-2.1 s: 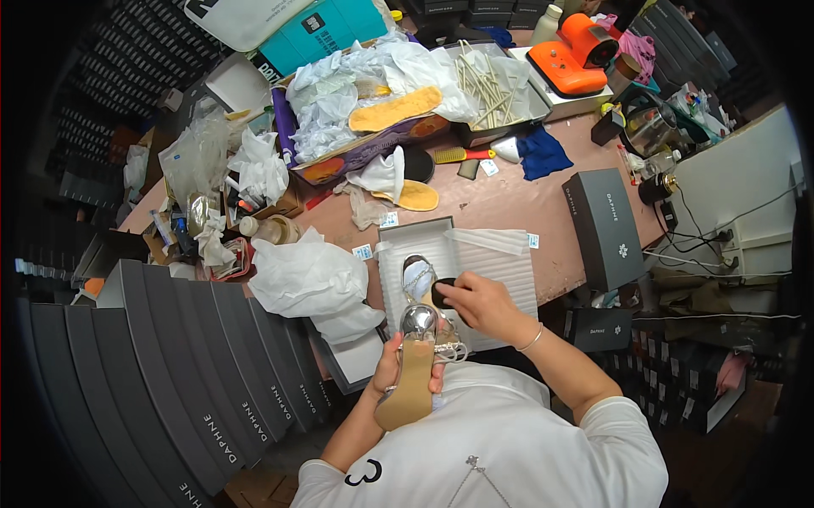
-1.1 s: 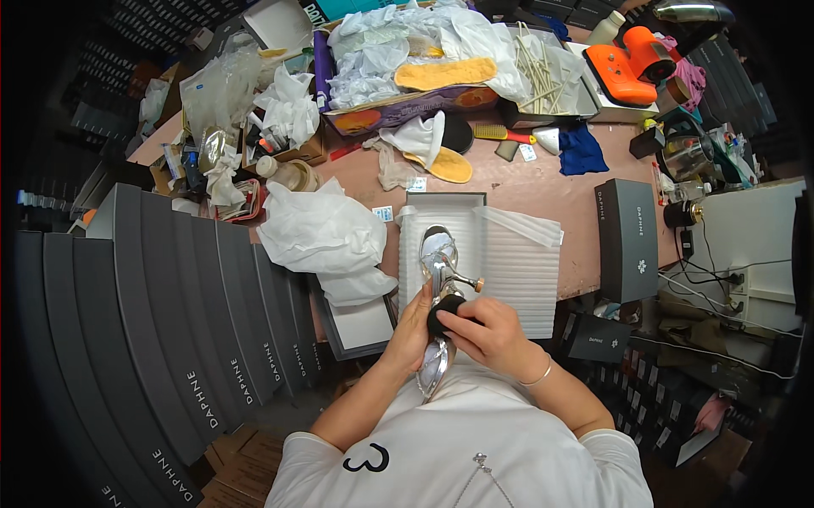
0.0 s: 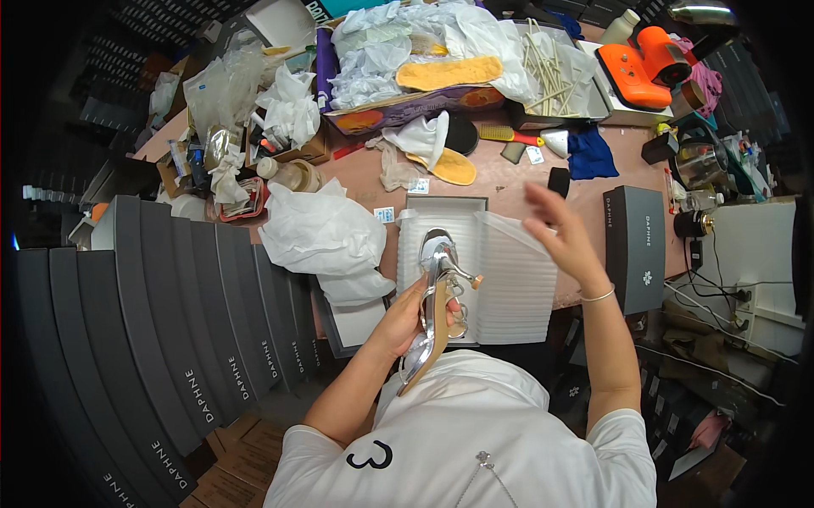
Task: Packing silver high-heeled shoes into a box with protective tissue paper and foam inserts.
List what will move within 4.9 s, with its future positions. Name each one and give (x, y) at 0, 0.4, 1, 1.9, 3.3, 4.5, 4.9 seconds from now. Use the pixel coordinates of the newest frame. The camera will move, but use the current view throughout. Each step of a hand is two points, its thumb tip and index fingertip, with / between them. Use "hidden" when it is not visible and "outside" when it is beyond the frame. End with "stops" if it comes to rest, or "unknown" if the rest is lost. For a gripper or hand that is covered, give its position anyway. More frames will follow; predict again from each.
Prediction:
silver high-heeled sandal: (432, 324) (441, 338) (426, 309) (413, 318) (414, 345) (359, 326) (357, 332)
white wiping cloth: (420, 136) (420, 136) (420, 136) (453, 318) (449, 309) (285, 166) (337, 159)
clear bottle with white cap: (281, 173) (281, 173) (281, 173) (281, 173) (281, 173) (282, 169) (303, 150)
left hand: (420, 276)/(449, 281) (429, 328)/(458, 312) (408, 278)/(424, 261) (372, 290)/(410, 278) (380, 311)/(424, 302) (320, 312)/(364, 300) (317, 321)/(360, 306)
right hand: (524, 223)/(528, 189) (527, 203)/(524, 197) (470, 143)/(472, 142) (456, 312)/(456, 306) (432, 356)/(413, 345) (284, 181)/(273, 164) (325, 134)/(339, 115)

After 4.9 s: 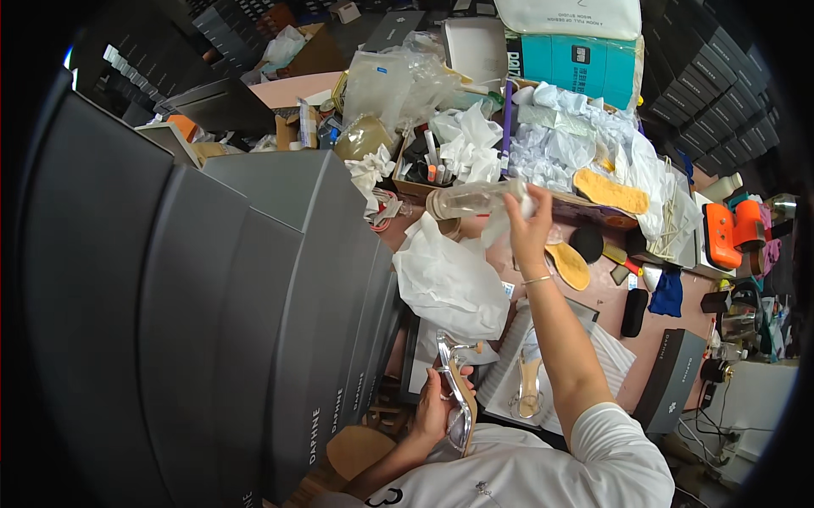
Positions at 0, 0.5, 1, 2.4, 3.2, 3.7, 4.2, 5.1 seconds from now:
silver high-heeled sandal: (457, 391) (458, 403) (510, 426) (521, 439) (514, 415) (511, 425) (515, 416) (487, 404)
white wiping cloth: (499, 224) (475, 233) (525, 411) (590, 431) (565, 449) (576, 410) (557, 440) (544, 463)
clear bottle with white cap: (474, 199) (440, 212) stops
left hand: (423, 368)/(463, 367) (422, 379)/(465, 374) (499, 390)/(516, 372) (515, 401)/(539, 398) (506, 376)/(531, 372) (511, 385)/(527, 369) (506, 378)/(533, 371) (490, 366)/(522, 396)
right hand: (507, 199)/(524, 188) (472, 219)/(467, 209) (526, 424)/(525, 414) (534, 446)/(535, 438) (560, 440)/(562, 432) (528, 426)/(528, 416) (561, 431)/(561, 422) (540, 455)/(538, 445)

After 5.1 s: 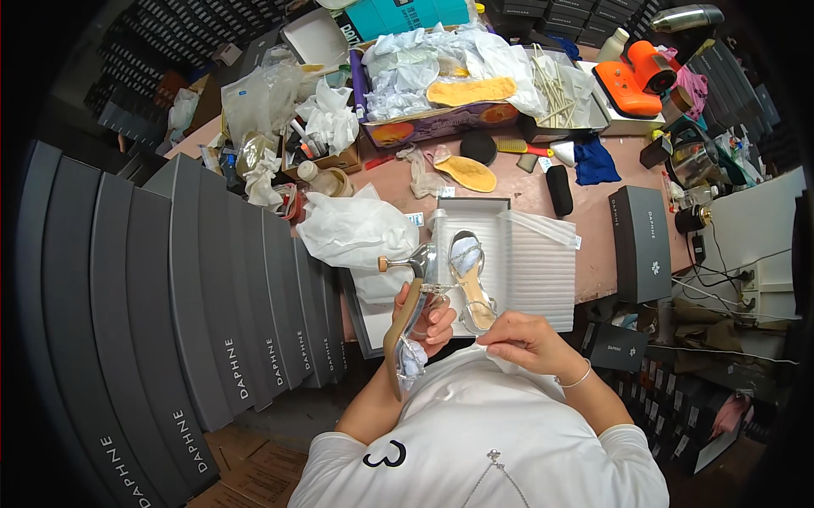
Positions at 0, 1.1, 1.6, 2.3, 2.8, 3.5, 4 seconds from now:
silver high-heeled sandal: (410, 317) (433, 329) (444, 334) (443, 337) (443, 333) (434, 311) (455, 288)
white wiping cloth: (493, 357) (492, 333) (523, 290) (522, 297) (487, 251) (531, 164) (531, 164)
left hand: (401, 282)/(436, 295) (420, 298)/(455, 319) (437, 310)/(461, 330) (436, 312)/(461, 331) (434, 308)/(457, 333) (439, 308)/(458, 287) (440, 312)/(445, 275)
right hand: (491, 352)/(483, 342) (494, 317)/(488, 300) (486, 324)/(478, 309) (485, 333)/(479, 318) (504, 261)/(501, 247) (504, 205)/(501, 200) (464, 303)/(463, 278)

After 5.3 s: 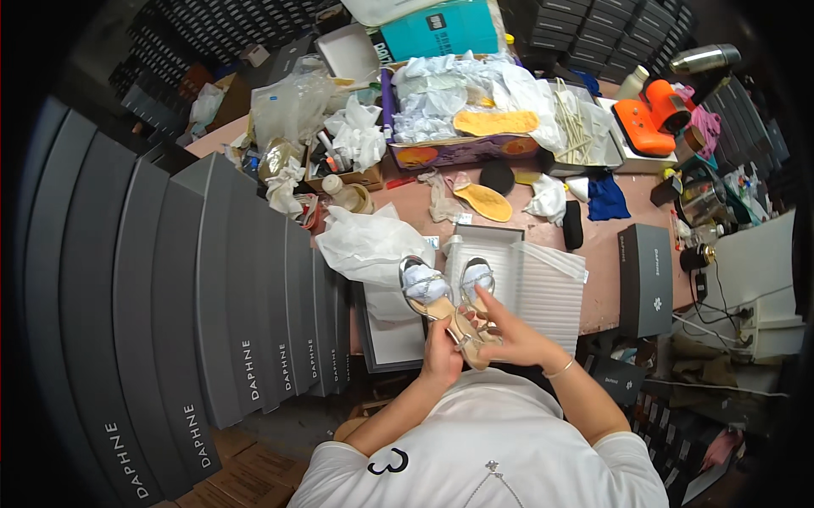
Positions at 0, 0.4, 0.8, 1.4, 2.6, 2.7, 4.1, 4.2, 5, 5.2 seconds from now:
silver high-heeled sandal: (443, 312) (469, 307) (472, 317) (466, 316) (473, 346) (475, 343) (464, 334) (464, 336) (471, 341) (472, 348)
white wiping cloth: (546, 198) (546, 198) (546, 198) (546, 198) (546, 198) (546, 198) (541, 210) (540, 212) (561, 241) (543, 279)
left hand: (447, 316)/(463, 307) (405, 297)/(406, 277) (428, 296)/(434, 282) (437, 288)/(451, 286) (469, 313)/(455, 316) (468, 313)/(455, 315) (453, 311)/(449, 313) (449, 313)/(447, 315) (463, 314)/(453, 320) (466, 319)/(457, 325)
right hand: (478, 353)/(477, 288) (499, 357)/(481, 322) (502, 363)/(483, 330) (482, 366)/(473, 327) (496, 314)/(488, 299) (503, 303)/(499, 289) (546, 211)/(547, 207) (544, 210)/(544, 206) (580, 244)/(583, 243) (523, 299)/(520, 293)

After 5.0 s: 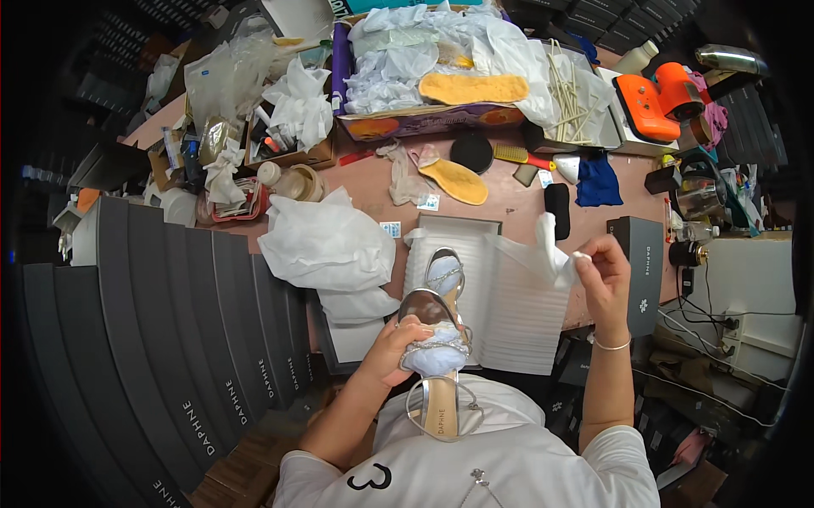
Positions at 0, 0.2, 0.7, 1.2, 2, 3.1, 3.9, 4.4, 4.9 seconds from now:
silver high-heeled sandal: (435, 362) (436, 370) (440, 376) (445, 379) (450, 380) (428, 378) (412, 387) (412, 387) (402, 371)
white wiping cloth: (548, 253) (521, 300) (459, 328) (455, 320) (458, 317) (470, 323) (406, 334) (451, 312) (421, 316)
left hand: (425, 329)/(414, 337) (429, 336)/(419, 343) (433, 345)/(422, 352) (441, 348)/(429, 355) (446, 350)/(430, 358) (419, 346)/(433, 346) (403, 360)/(409, 362) (404, 359)/(403, 368) (388, 342)/(405, 337)
right hand: (571, 260)/(575, 258) (496, 320)/(493, 312) (460, 339)/(462, 331) (457, 326)/(461, 321) (461, 322)/(463, 317) (469, 322)/(468, 317) (414, 331)/(417, 329) (421, 340)/(426, 331) (421, 299)/(420, 293)

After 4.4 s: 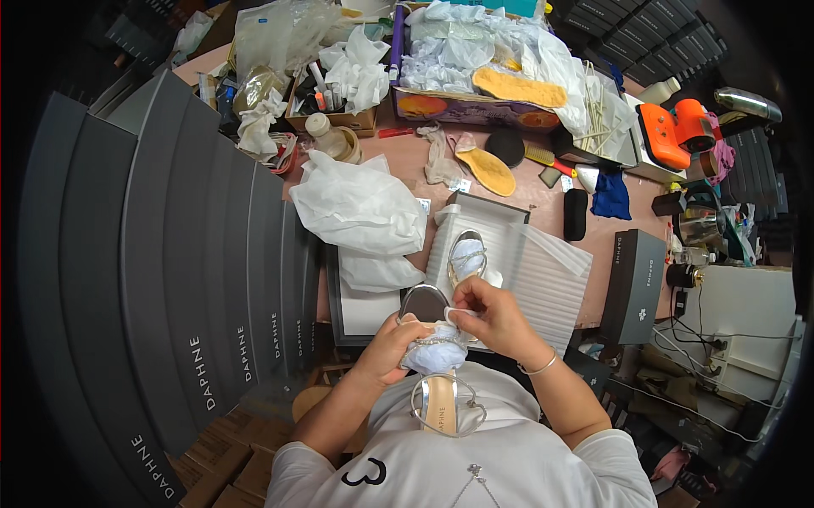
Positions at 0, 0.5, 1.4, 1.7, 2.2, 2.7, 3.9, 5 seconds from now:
silver high-heeled sandal: (436, 357) (425, 340) (394, 330) (387, 332) (387, 331) (386, 340) (455, 360) (460, 361)
white wiping cloth: (490, 279) (456, 284) (400, 112) (323, 131) (373, 116) (330, 134) (454, 306) (497, 301)
clear bottle with white cap: (328, 136) (328, 136) (328, 136) (325, 137) (348, 123) (325, 138) (336, 134) (336, 134)
left hand: (430, 327)/(430, 335) (415, 309)/(432, 306) (381, 303)/(399, 292) (373, 307)/(389, 296) (372, 306)/(388, 294) (370, 314)/(383, 295) (450, 329)/(462, 321) (458, 331)/(459, 330)
right hand: (451, 308)/(457, 300) (454, 269)/(453, 264) (333, 130)/(330, 122) (324, 136)/(322, 122) (367, 120)/(380, 100) (329, 141)/(327, 122) (473, 309)/(479, 300) (487, 324)/(488, 317)

